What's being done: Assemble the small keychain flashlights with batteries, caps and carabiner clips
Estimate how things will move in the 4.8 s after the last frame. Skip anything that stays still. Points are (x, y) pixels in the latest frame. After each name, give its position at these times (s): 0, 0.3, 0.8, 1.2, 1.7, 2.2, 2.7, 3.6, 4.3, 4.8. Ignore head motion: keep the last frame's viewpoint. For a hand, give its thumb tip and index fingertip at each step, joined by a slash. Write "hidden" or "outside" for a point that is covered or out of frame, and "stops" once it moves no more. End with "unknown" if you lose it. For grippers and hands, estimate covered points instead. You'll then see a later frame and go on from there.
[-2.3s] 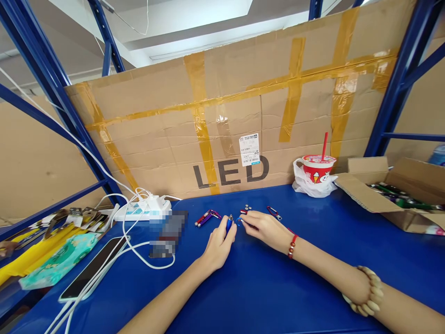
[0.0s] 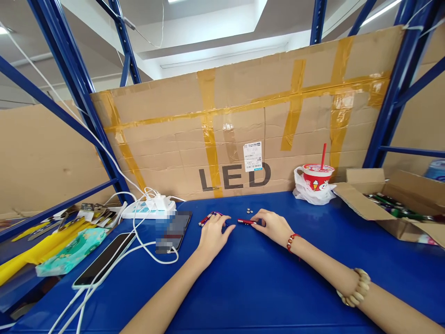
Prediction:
red keychain flashlight: (246, 222) (240, 227) (238, 230) (239, 238) (236, 233) (221, 221) (235, 226) (236, 228) stops
silver button battery: (251, 212) (251, 212) (251, 212) (251, 212) (256, 219) (256, 221) (250, 225) (240, 227) hidden hidden
left hand: (232, 225)/(231, 219) (238, 229)/(241, 225) (245, 231)/(242, 236) (248, 237)/(241, 244) (242, 232)/(236, 239) (225, 222)/(223, 225) (239, 229)/(238, 229) stops
right hand: (254, 223)/(251, 224) (247, 229)/(244, 228) (255, 221)/(255, 208) (255, 218)/(252, 213) (256, 220)/(255, 221) (256, 220)/(256, 222) (251, 223)/(250, 227) (241, 230)/(240, 233) (246, 223)/(246, 220) (248, 225)/(247, 213)

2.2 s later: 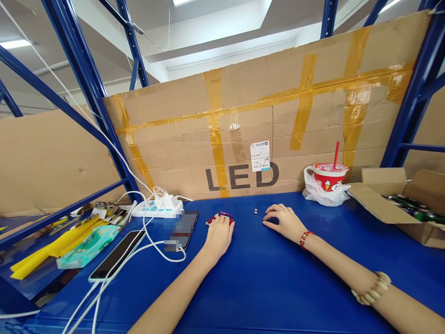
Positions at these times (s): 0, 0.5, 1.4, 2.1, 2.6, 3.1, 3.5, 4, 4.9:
red keychain flashlight: (228, 221) (242, 227) (244, 229) (242, 228) (242, 230) (239, 230) (242, 232) stops
silver button battery: (264, 222) (258, 226) (248, 228) hidden hidden hidden hidden hidden hidden
silver button battery: (255, 212) (255, 212) (255, 212) (255, 212) (257, 218) (259, 223) (247, 226) stops
left hand: (232, 222)/(230, 225) (246, 229)/(245, 230) (247, 231)/(247, 231) (247, 229)/(244, 229) (248, 231)/(244, 229) (245, 229)/(243, 230) (246, 231)/(245, 232) stops
right hand: (264, 221)/(264, 223) (259, 224)/(258, 227) (248, 230)/(248, 234) (254, 224)/(253, 221) (255, 226)/(254, 213) (261, 222)/(260, 224) (250, 226)/(249, 229) (247, 227)/(246, 229) (249, 230)/(247, 230)

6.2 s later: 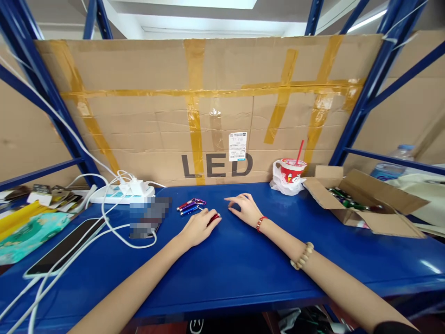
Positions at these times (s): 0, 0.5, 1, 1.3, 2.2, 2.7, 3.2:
silver button battery: hidden (229, 208) (229, 211) (221, 209) (218, 212) hidden hidden
right hand: (230, 208)/(223, 201) (227, 206)/(230, 210) (226, 207)/(230, 213) (220, 209)/(219, 212) (218, 213)/(217, 216) (242, 194)/(239, 194) (250, 207)/(251, 207)

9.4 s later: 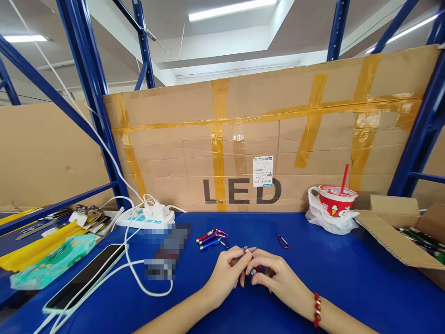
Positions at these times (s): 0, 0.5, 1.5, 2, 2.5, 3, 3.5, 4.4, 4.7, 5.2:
red keychain flashlight: (248, 261) (240, 263) (248, 260) (247, 258) (245, 256) (250, 264) (252, 271) (243, 270) (243, 272) (246, 262)
small flashlight end cap: (254, 272) (256, 252) (253, 255) (252, 253) (251, 256) (256, 263) (256, 271) hidden hidden hidden
left hand: (254, 253)/(256, 267) (242, 245)/(247, 255) (249, 261)/(251, 265) (248, 260)/(249, 267) (247, 258)/(250, 260) (252, 266)/(256, 266) (253, 273)/(259, 275) (249, 269)/(246, 275) (251, 272)/(245, 275) outside
right hand: (247, 277)/(247, 280) (252, 252)/(252, 251) (253, 253)/(244, 251) (252, 252)/(246, 247) (253, 253)/(244, 245) (254, 261)/(253, 260) (253, 272)/(259, 277) (246, 267)/(243, 260) (247, 269)/(245, 268) (254, 255)/(251, 258)

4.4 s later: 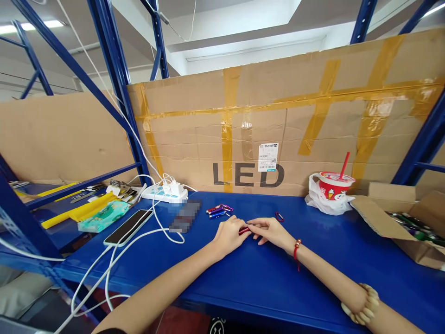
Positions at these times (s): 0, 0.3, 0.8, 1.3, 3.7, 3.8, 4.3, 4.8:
left hand: (248, 230)/(246, 234) (249, 231)/(245, 233) (217, 275)/(224, 270) unknown
right hand: (246, 226)/(244, 224) (247, 227)/(246, 229) (253, 219)/(251, 222) (253, 219)/(251, 221) (250, 221)/(248, 223) (250, 221)/(248, 223) (250, 224)/(247, 225) (252, 220)/(249, 220)

